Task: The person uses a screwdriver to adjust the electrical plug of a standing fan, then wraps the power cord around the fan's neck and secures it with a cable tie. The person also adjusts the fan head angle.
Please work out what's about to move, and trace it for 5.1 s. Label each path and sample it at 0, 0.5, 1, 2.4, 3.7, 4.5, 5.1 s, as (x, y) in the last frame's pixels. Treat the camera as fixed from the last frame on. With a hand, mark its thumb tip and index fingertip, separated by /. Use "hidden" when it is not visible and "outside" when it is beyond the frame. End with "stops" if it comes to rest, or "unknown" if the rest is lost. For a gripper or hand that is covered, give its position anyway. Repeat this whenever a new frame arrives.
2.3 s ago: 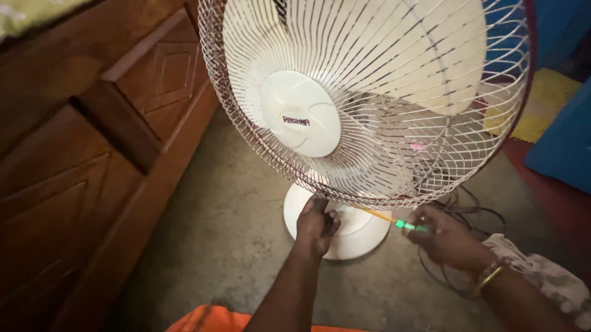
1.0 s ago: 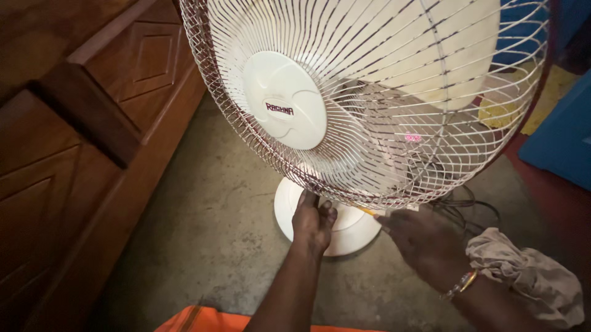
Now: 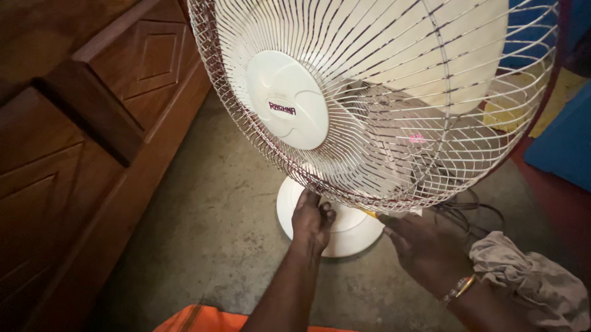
white table fan with maroon rim: (336, 111) (338, 112) (340, 111) (347, 110) (346, 112) (359, 112) (357, 112)
green and yellow screwdriver: (371, 214) (383, 224) (374, 223) (394, 225) (388, 222) stops
left hand: (314, 189)/(317, 184) (318, 191)/(320, 186) (318, 191)/(320, 187) (323, 194)/(327, 190) (319, 197)/(321, 193) (324, 196)/(327, 192) (326, 197)/(328, 194)
right hand: (389, 234)/(383, 218) (392, 232)/(395, 218) (402, 230)/(393, 216) (406, 241)/(406, 234) (399, 236)/(397, 224) (403, 235)/(400, 222) (409, 240)/(402, 227)

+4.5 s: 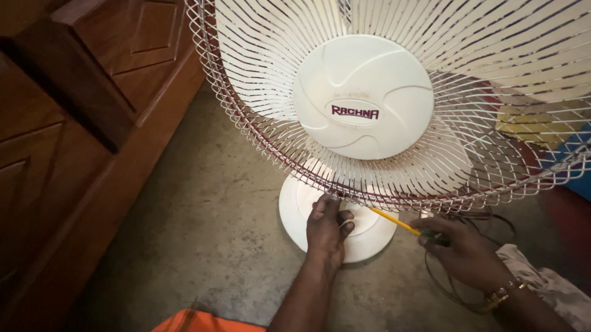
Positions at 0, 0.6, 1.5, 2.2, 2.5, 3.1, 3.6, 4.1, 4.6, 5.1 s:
white table fan with maroon rim: (377, 109) (375, 109) (373, 111) (370, 111) (367, 114) (373, 110) (367, 110) (367, 109) (364, 110) (361, 107)
green and yellow screwdriver: (402, 224) (400, 225) (393, 236) (391, 237) (392, 240) (388, 243) (389, 242) (391, 244) (388, 243) (388, 238)
right hand: (417, 242)/(413, 228) (422, 246)/(414, 232) (410, 250)/(410, 247) (408, 254)/(408, 246) (409, 253)/(408, 245) (407, 258)/(406, 246) (409, 256)/(406, 243) (407, 260)/(406, 245) (406, 260)/(404, 244) (410, 255)/(406, 238)

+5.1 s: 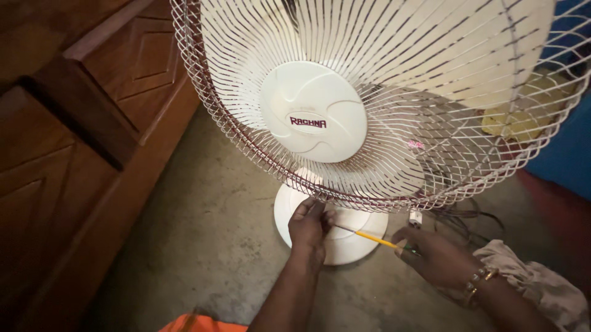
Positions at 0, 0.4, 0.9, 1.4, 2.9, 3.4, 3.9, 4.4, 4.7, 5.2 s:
white table fan with maroon rim: (345, 116) (335, 113) (328, 109) (327, 110) (343, 101) (331, 103) (342, 108) (338, 109) (332, 108) (338, 109)
green and yellow screwdriver: (377, 240) (381, 239) (391, 224) (382, 224) (380, 218) (396, 225) (387, 230) (385, 229) (385, 231) (384, 234)
left hand: (320, 202)/(319, 199) (315, 202)/(317, 198) (315, 202)/(319, 197) (315, 205)/(318, 196) (321, 200)/(323, 196) (308, 200)/(313, 193) (316, 199)/(319, 196) stops
right hand: (398, 255)/(395, 239) (398, 252)/(394, 236) (405, 235)/(405, 225) (395, 234)/(395, 226) (394, 227)/(392, 217) (392, 233)/(396, 224) (389, 236)/(388, 227) (392, 244)/(391, 239) (392, 239)/(386, 226) (393, 232)/(380, 234)

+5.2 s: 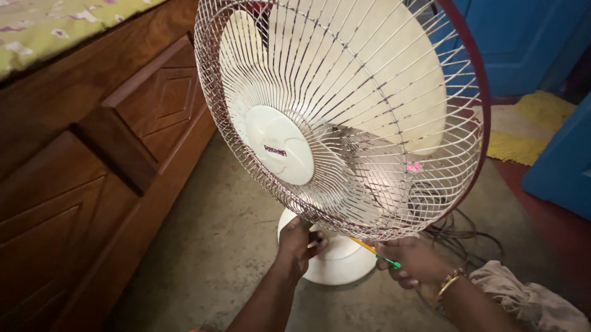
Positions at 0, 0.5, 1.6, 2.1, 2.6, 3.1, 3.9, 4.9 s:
green and yellow screwdriver: (372, 250) (373, 242) (367, 246) (359, 243) (362, 235) (352, 228) (364, 238) (363, 235)
left hand: (312, 217)/(316, 216) (311, 216)/(307, 209) (312, 219)/(307, 208) (312, 216)/(309, 207) (312, 216)/(309, 208) (320, 218)/(315, 211) (320, 223)/(314, 211) (322, 222)/(314, 210)
right hand: (379, 247)/(369, 249) (381, 251)/(381, 241) (379, 257)/(381, 249) (376, 249)/(374, 254) (386, 250)/(389, 238) (400, 246)/(400, 235) (404, 246)/(411, 258) (398, 250)/(405, 252)

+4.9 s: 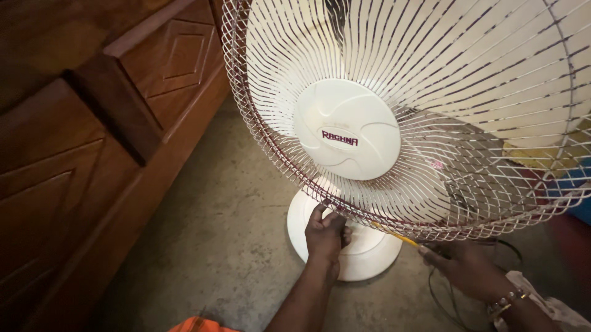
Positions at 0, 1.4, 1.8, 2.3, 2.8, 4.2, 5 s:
white table fan with maroon rim: (375, 129) (388, 111) (388, 111) (381, 114) (381, 118) (381, 115) (372, 133)
green and yellow screwdriver: (407, 240) (298, 287) stops
left hand: (343, 216)/(333, 202) (279, 170)/(281, 171) (232, 54)/(229, 55) outside (274, 31)/(231, 4) (265, 177)/(283, 181) (332, 266)/(318, 223)
right hand: (422, 253)/(427, 254) (382, 297)/(378, 287) (570, 207)/(549, 197) outside outside (504, 211)/(457, 199) (489, 226)/(452, 210)

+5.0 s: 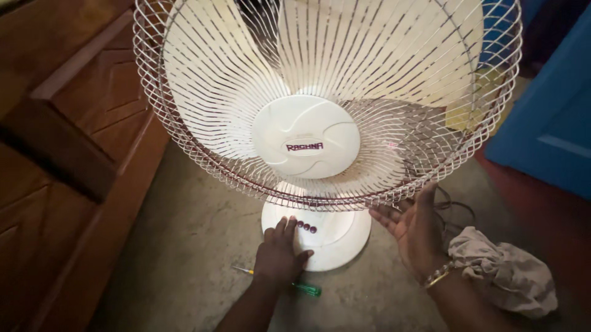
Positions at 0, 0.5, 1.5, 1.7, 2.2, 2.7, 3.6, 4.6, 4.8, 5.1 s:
white table fan with maroon rim: (321, 124) (315, 119) (319, 116) (316, 120) (313, 124) (259, 146) (303, 134) stops
left hand: (312, 255)/(290, 219) (317, 255)/(287, 222) (345, 261)/(296, 216) (350, 215)/(338, 198) (374, 189)/(363, 181) (353, 205)/(343, 203) outside outside outside outside
right hand: (434, 188)/(405, 180) (434, 185)/(406, 173) (382, 231)/(389, 195) (390, 225)/(405, 188) (381, 239)/(386, 182) (343, 253)/(321, 231) (360, 147)/(414, 52) (391, 75)/(391, 63) (390, 73)/(393, 64) (387, 66)/(403, 48)

